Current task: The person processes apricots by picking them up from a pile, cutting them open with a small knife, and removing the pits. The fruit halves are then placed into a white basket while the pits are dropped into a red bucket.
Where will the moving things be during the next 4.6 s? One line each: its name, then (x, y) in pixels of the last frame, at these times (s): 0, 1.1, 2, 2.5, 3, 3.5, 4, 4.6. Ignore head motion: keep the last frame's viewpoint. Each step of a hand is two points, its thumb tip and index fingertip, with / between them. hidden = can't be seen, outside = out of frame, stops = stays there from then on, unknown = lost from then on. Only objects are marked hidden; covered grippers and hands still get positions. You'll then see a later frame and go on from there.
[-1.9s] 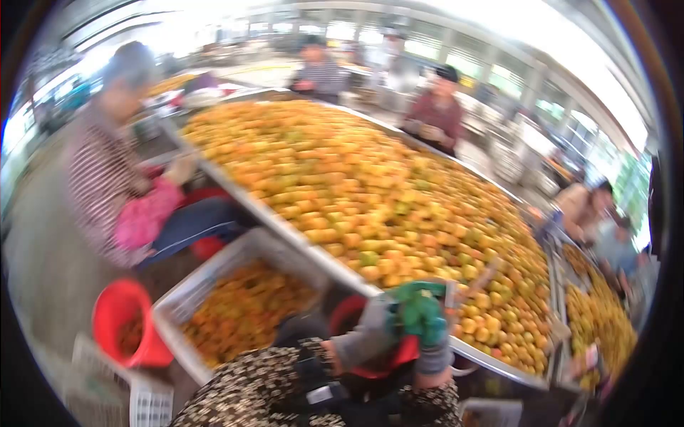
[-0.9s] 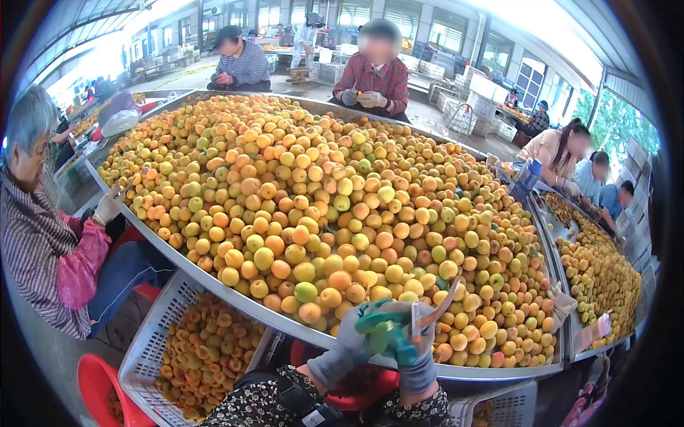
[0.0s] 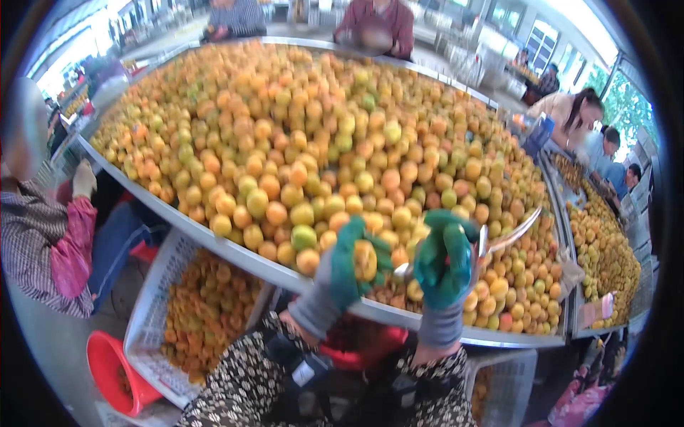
red-handled curved pitting knife: (483, 249) (390, 240) (453, 262) (427, 268) (387, 267) (376, 267) stops
pale yellow apricot: hidden hidden (422, 261) (360, 245) (364, 256) (359, 257) (339, 239) (341, 235)
left hand: (370, 243)/(375, 231) (383, 277)/(381, 237) (418, 293)/(419, 242) (370, 264)/(375, 230) (368, 277)/(371, 243) (368, 277)/(361, 248) (345, 254)/(348, 226) (341, 244)/(345, 208)
right hand: (452, 233)/(434, 222) (388, 252)/(399, 236) (422, 270)/(427, 247) (400, 275)/(404, 245) (376, 275)/(385, 241) (368, 269)/(373, 239) (370, 273)/(370, 263) (380, 269)/(385, 264)

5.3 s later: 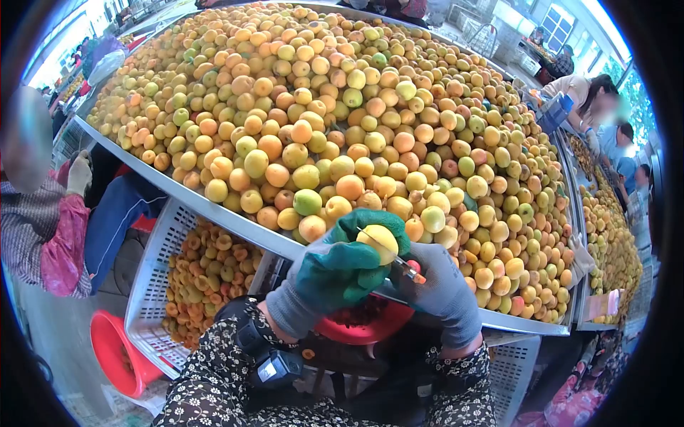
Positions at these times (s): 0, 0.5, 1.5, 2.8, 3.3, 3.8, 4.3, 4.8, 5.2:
red-handled curved pitting knife: (404, 265) (399, 256) (393, 226) (447, 251) (505, 258) (470, 227) (408, 232) (469, 212) (443, 220)
pale yellow apricot: (376, 244) (377, 228) hidden (329, 230) (371, 264) (364, 260) (360, 230) (258, 241) hidden
yellow-green apricot: hidden hidden hidden hidden hidden hidden hidden (459, 199) (415, 213)
left hand: (384, 267)/(391, 235) (389, 255)/(398, 213) (366, 215)/(371, 230) (339, 210)/(355, 196) (376, 237)/(399, 249) (379, 249)/(381, 249) (350, 205)/(375, 229) (274, 252)/(267, 234) (378, 262)/(364, 210)
right hand: (395, 273)/(395, 262) (380, 257)/(380, 234) (381, 226)/(383, 212) (414, 237)/(407, 209) (503, 233)/(460, 198) (491, 207)/(452, 182) (384, 235)/(396, 199) (439, 214)/(453, 199) (416, 235)/(427, 197)

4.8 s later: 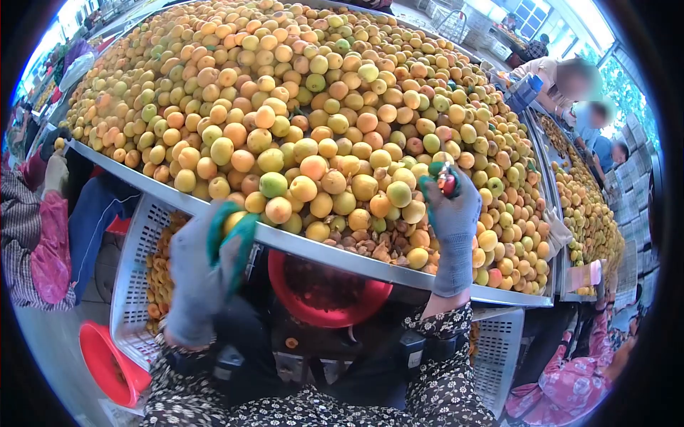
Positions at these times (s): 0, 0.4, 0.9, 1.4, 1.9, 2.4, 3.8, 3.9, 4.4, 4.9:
red-handled curved pitting knife: (447, 181) (421, 190) (428, 214) (384, 224) (382, 223) (355, 187) (353, 204) (350, 205) (357, 197) (389, 194)
yellow-green apricot: (436, 170) (392, 185) (338, 193) (347, 205) (351, 214) (321, 196) (309, 163) (307, 164) (325, 164) (300, 129)
left hand: (250, 232)/(243, 215) (357, 234)/(340, 184) (357, 217)/(353, 169) (362, 230)/(355, 182) (354, 232)/(355, 191) (335, 211)/(321, 172) (313, 170)/(320, 152) (308, 171)/(323, 163) (330, 172)/(327, 149) (297, 147)/(301, 132)
right hand: (417, 186)/(430, 170) (395, 206)/(402, 168) (389, 230)/(392, 195) (365, 232)/(370, 208) (365, 231)/(366, 213) (362, 189)/(372, 173) (342, 213)/(342, 196) (340, 209)/(340, 192) (340, 202)/(336, 187) (365, 195)/(356, 188)

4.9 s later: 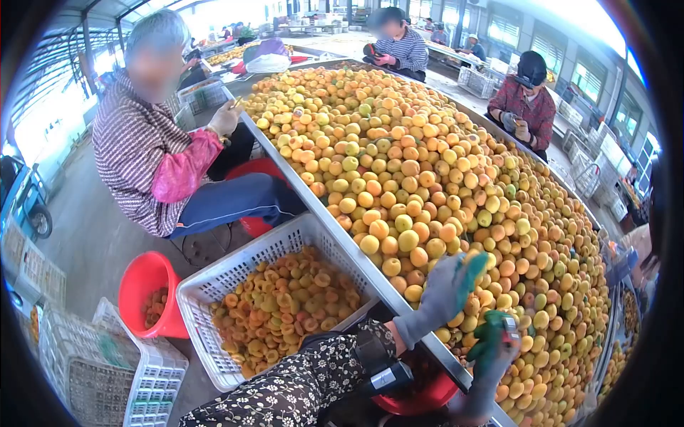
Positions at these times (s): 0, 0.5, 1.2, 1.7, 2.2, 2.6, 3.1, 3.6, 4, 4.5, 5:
red-handled curved pitting knife: (510, 329) (512, 321) (469, 332) (464, 329) (495, 325) (500, 325) (542, 349) (544, 331) (547, 324) (524, 330) (529, 347)
yellow-green apricot: (483, 263) (480, 278) (474, 300) (471, 299) (472, 298) (467, 307) (473, 325) (486, 317) (494, 291) (468, 287) hidden
golden yellow apricot: hidden hidden hidden hidden hidden hidden hidden hidden hidden (519, 321) (510, 337)
left hand: (477, 274)/(481, 264) (491, 316)/(486, 310) (481, 324)/(482, 281) (478, 326)/(476, 285) (465, 287)/(480, 290) (467, 299)/(474, 290) (480, 326)/(488, 312) (486, 305)/(488, 309) (496, 296)/(499, 279) (472, 282)/(476, 260) (490, 350)/(501, 325)
right hand: (496, 323)/(492, 317) (504, 315)/(500, 307) (463, 330)/(484, 305) (467, 334)/(484, 301) (474, 327)/(483, 305) (486, 320)/(494, 305) (531, 333)/(514, 329) (541, 317)/(516, 325) (535, 314)/(522, 312) (510, 332)/(521, 323) (503, 356)/(518, 331)

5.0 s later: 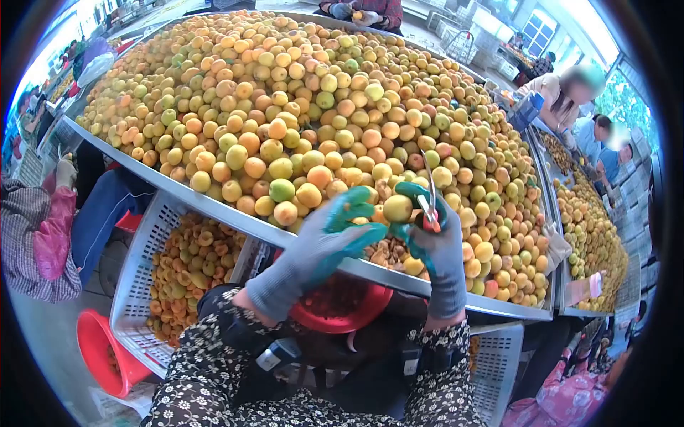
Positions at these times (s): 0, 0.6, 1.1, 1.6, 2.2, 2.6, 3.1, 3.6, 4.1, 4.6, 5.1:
red-handled curved pitting knife: (431, 211) (397, 225) (380, 228) (372, 225) (367, 217) (366, 224) (371, 219) (377, 207) (361, 203) (345, 200) (395, 184)
golden yellow apricot: (398, 208) (350, 201) (349, 215) (348, 217) (317, 193) (319, 197) (328, 194) (310, 177) (303, 171) hidden hidden
left hand: (367, 234)/(370, 199) (355, 224)/(365, 180) (347, 238)/(358, 199) (349, 234)/(344, 194) (321, 211)/(325, 181) (325, 214)/(328, 185) (331, 212)/(323, 172) (313, 196)/(320, 164) (307, 167)/(308, 151) (286, 164)/(304, 156) (341, 188)/(339, 176)
right hand: (400, 233)/(405, 198) (377, 243)/(383, 211) (362, 241)/(367, 224) (350, 234)/(352, 218) (359, 221)/(369, 216) (359, 231)/(367, 222) (367, 221)/(368, 211) (361, 208)/(357, 203) (367, 202)/(371, 187) (329, 188)/(338, 182) (351, 184)/(359, 178)

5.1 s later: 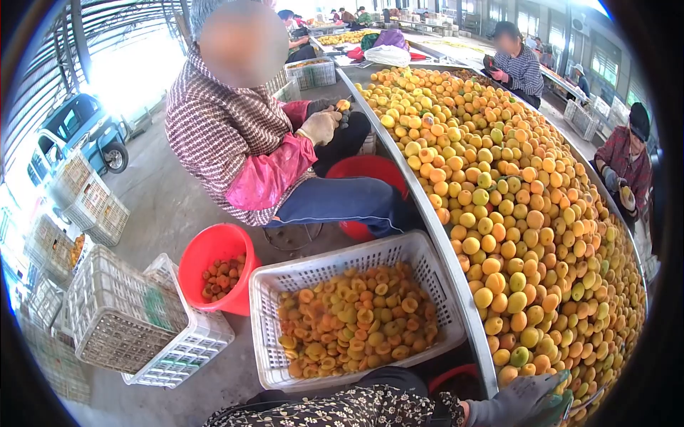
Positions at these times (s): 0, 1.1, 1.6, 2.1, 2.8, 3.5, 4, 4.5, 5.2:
red-handled curved pitting knife: (569, 412) (552, 414) (560, 415) (563, 424) hidden hidden hidden hidden hidden
golden yellow apricot: hidden hidden hidden hidden hidden (551, 424) (533, 412) (530, 419) (529, 420)
left hand: (557, 400)/(559, 387) (539, 400)/(535, 395) (545, 402)/(545, 396) (546, 422)/(545, 414) outside/(546, 424) (562, 415)/(558, 423) (539, 417)/(550, 403) outside/(553, 403) outside/(550, 410)
right hand: (557, 395)/(560, 392) (541, 393)/(554, 392) (542, 402)/(561, 398) (549, 417)/(565, 406) unknown

